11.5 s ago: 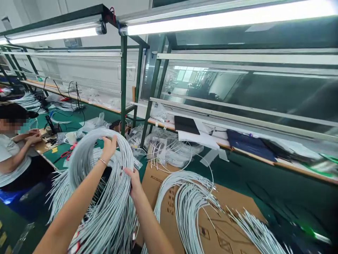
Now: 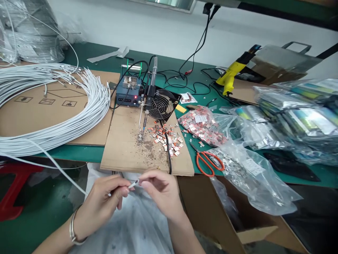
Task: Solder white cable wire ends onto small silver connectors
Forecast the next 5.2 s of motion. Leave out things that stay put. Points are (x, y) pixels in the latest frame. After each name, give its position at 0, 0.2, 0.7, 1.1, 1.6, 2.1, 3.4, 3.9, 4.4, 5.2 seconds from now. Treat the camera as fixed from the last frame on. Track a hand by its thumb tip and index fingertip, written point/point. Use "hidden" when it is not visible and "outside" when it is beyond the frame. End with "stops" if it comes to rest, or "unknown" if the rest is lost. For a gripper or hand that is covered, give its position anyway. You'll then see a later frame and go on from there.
single white cable: (66, 175) (65, 175) (67, 172) (64, 174) (65, 171) (67, 172) (67, 164) (117, 157) (130, 170) (65, 163)
left hand: (124, 189)/(129, 194) (124, 185)/(128, 195) (121, 191)/(133, 188) (128, 185)/(129, 184) (126, 187)/(127, 194) (128, 192)/(129, 202) (127, 185)/(127, 190) unknown
right hand: (145, 181)/(142, 181) (134, 187)/(128, 186) (135, 186)/(138, 190) (132, 180)/(132, 184) (135, 190)/(135, 183) (136, 196)/(135, 199) (130, 184)/(134, 188) (118, 157)/(123, 160) (132, 170)/(135, 171) (175, 166)/(178, 161)

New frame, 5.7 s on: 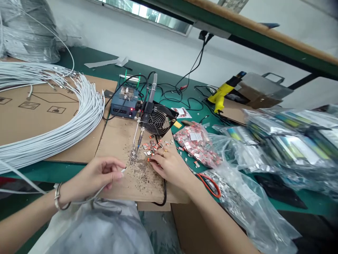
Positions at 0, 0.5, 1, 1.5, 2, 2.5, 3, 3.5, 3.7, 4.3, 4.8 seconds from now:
single white cable: (37, 188) (95, 188) (101, 183) (103, 181) (103, 180) (104, 178) (105, 178) (103, 180) (101, 180) (97, 180) (98, 181)
small silver and orange connector: (149, 160) (141, 159) (140, 152) stops
left hand: (125, 173)/(124, 170) (135, 155)/(133, 157) (135, 153)/(133, 156) (136, 153)/(134, 156) (137, 152)/(136, 157) (137, 152)/(135, 157) (138, 151)/(135, 157) (137, 154)/(134, 158) (138, 154)/(133, 158) (136, 153)/(132, 159) (134, 154)/(132, 160)
right hand: (152, 161)/(152, 161) (141, 158)/(142, 158) (140, 152)/(139, 153) (140, 152)/(141, 153) (140, 152)/(141, 153) (141, 152)/(141, 153) (141, 153)/(141, 152) (140, 153)/(141, 153) (140, 154)/(141, 154) (141, 152)/(141, 153) (137, 159)/(140, 154)

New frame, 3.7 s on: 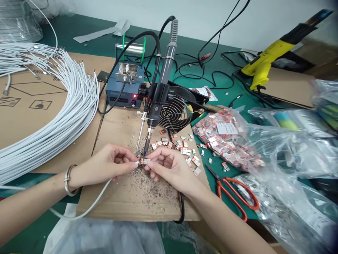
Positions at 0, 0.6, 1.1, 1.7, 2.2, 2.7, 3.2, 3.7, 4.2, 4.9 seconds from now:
right hand: (145, 164)/(147, 161) (146, 162)/(147, 161) (141, 171)/(146, 161) (147, 162)/(145, 159) stops

